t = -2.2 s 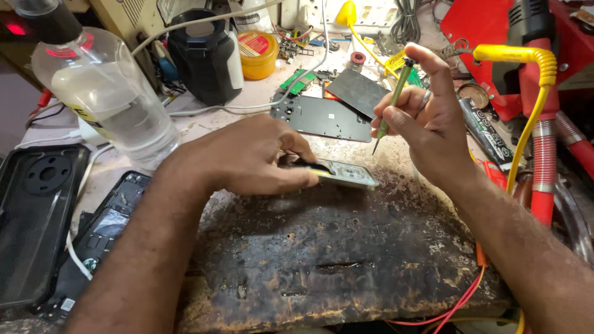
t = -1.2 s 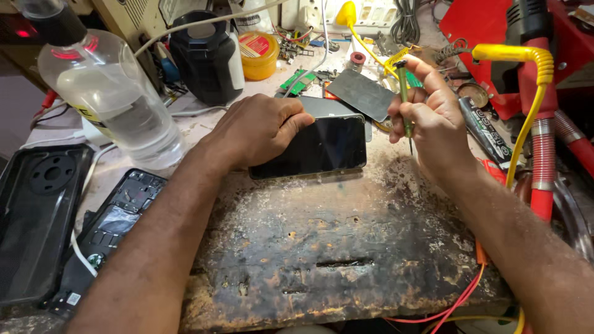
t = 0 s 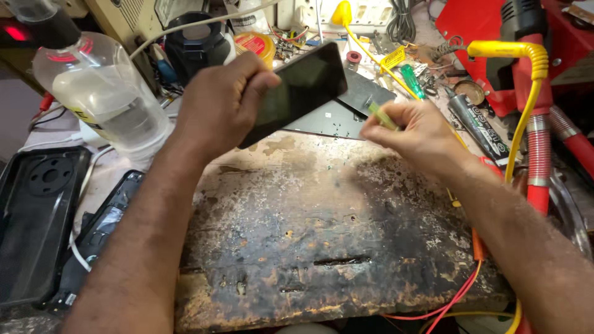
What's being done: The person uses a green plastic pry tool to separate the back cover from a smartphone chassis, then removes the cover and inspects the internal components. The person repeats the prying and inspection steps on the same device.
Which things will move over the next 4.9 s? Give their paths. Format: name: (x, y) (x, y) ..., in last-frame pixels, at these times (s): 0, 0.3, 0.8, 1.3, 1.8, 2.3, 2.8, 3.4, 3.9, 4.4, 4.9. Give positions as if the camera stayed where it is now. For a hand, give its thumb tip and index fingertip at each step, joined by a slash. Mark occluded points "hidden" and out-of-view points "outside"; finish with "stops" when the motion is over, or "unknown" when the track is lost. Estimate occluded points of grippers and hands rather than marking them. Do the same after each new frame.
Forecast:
smartphone with back cover removed: (292, 94) (286, 87) (286, 83) (292, 95) (340, 124) (320, 145) (323, 190) (322, 186) (320, 188) stops
light green precision screwdriver: (384, 118) (355, 134) (336, 136) (367, 109) (413, 103) (391, 116) (380, 122) (386, 142) (338, 151) stops
left hand: (275, 77)/(265, 81) (268, 69)/(255, 74) (271, 66)/(257, 71) (282, 80)/(267, 82) (332, 154)/(332, 125) (304, 189)/(308, 83) (305, 229)/(327, 163) (306, 230)/(327, 166) (304, 225)/(324, 169) (303, 223)/(308, 174) (304, 223)/(306, 176)
right hand: (363, 133)/(362, 133) (339, 150)/(347, 143) (324, 143)/(327, 131) (351, 116)/(350, 119) (389, 118)/(369, 99) (372, 147)/(352, 110) (385, 128)/(375, 131) (380, 148)/(383, 143) (353, 195)/(348, 184) (357, 189)/(362, 182) (345, 178)/(352, 169)

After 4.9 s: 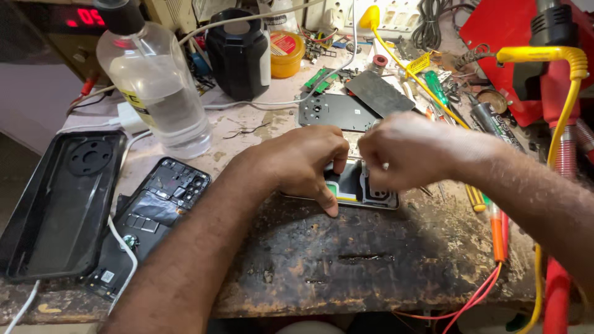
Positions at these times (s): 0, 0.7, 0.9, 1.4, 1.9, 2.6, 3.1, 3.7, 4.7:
right hand: (374, 174)/(381, 166) (396, 168)/(393, 159) (395, 167)/(394, 164) (403, 166)/(409, 163) (394, 171)/(408, 167) (393, 170)/(402, 164) (394, 165)/(405, 163) (395, 164)/(375, 145) (392, 143)/(383, 135)

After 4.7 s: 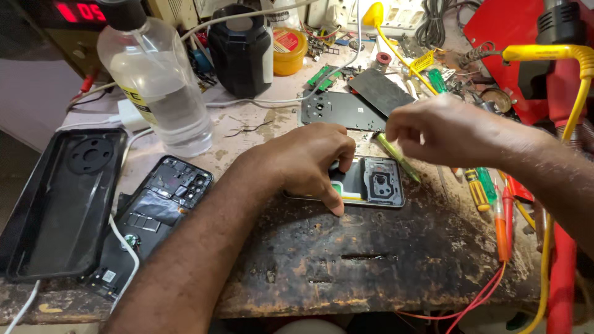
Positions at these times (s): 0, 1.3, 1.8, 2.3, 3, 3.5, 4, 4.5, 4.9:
smartphone with back cover removed: (351, 181) (373, 180) (359, 187) (359, 189) (319, 175) (319, 175) (319, 175) (319, 175) (349, 181)
light green precision screwdriver: (397, 157) (440, 118) (422, 128) (406, 133) (440, 107) (444, 111) (451, 129) (435, 125) (421, 129)
left hand: (335, 214)/(339, 171) (389, 194)/(381, 159) (380, 170)/(382, 158) (380, 169)/(385, 162) (385, 157)/(384, 160) (382, 166)/(378, 163) (388, 126)/(379, 128) (371, 147)/(359, 138) (348, 221)/(342, 162)
right hand: (395, 144)/(386, 135) (436, 120)/(454, 80) (419, 133)/(448, 96) (405, 144)/(421, 104) (428, 121)/(466, 64) (428, 129)/(450, 75) (443, 134)/(445, 103) (429, 135)/(436, 105) (419, 137)/(419, 121)

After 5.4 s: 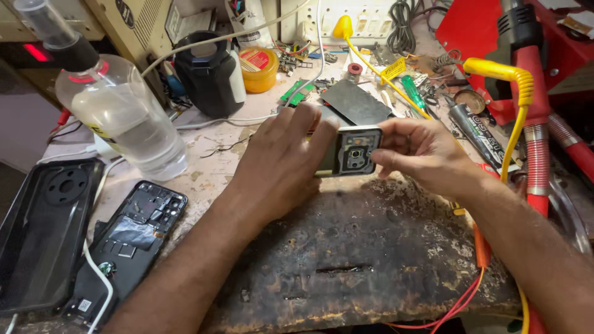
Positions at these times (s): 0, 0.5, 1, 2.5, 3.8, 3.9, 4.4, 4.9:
smartphone with back cover removed: (336, 153) (333, 143) (303, 122) (296, 129) (259, 96) (268, 99) (263, 98) (309, 142)
left hand: (310, 168)/(326, 123) (314, 164)/(308, 134) (323, 146)/(285, 106) (323, 152)/(288, 114) (290, 107)/(258, 82) (297, 112)/(263, 86) (303, 124)/(243, 79) (328, 191)/(289, 122)
right hand: (378, 157)/(367, 144) (392, 140)/(382, 127) (437, 147)/(449, 144) (442, 147)/(443, 141) (412, 167)/(433, 155) (425, 151)/(435, 144) (512, 219)/(509, 206) (497, 212)/(494, 204)

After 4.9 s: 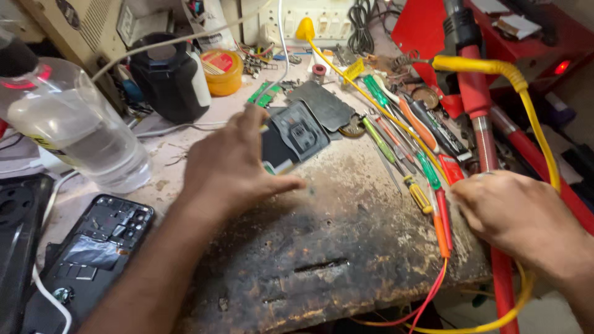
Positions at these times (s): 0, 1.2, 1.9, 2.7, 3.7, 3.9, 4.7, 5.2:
smartphone with back cover removed: (278, 144) (296, 170) (304, 181) stops
left hand: (301, 191)/(257, 125) (330, 185)/(303, 148) (333, 188)/(311, 183) (332, 188)/(308, 180) (331, 190)/(308, 178) (331, 191)/(308, 176) (335, 192)/(302, 168) (333, 189)/(304, 166)
right hand: (457, 198)/(454, 191) (381, 132)/(382, 121) (363, 156)/(358, 142) (347, 171)/(347, 164) (345, 174)/(344, 165) (344, 175)/(342, 166) (348, 174)/(342, 164) (371, 153)/(370, 152)

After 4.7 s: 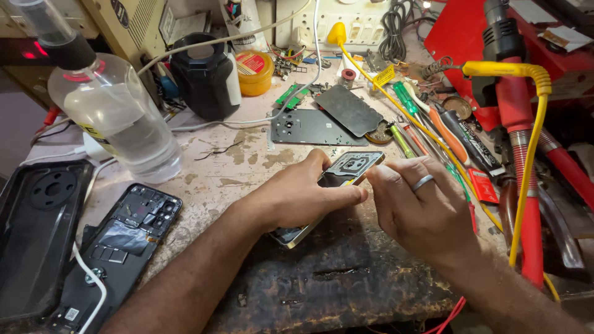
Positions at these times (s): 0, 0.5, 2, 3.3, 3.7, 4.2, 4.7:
smartphone with back cover removed: (334, 182) (331, 180) (356, 171) stops
SIM card tray: hidden hidden hidden (314, 134) (312, 140) (157, 188) (19, 230)
left hand: (365, 195)/(328, 170) (362, 193)/(330, 168) (313, 134)/(323, 105) (304, 127)/(307, 133) (306, 129)/(314, 135) (268, 172)/(277, 157) (31, 227)/(17, 213)
right hand: (379, 179)/(374, 168) (404, 160)/(404, 158) (367, 168)/(349, 142) (362, 162)/(348, 148) (360, 161)/(346, 148) (361, 162)/(349, 148) (359, 166)/(346, 148)

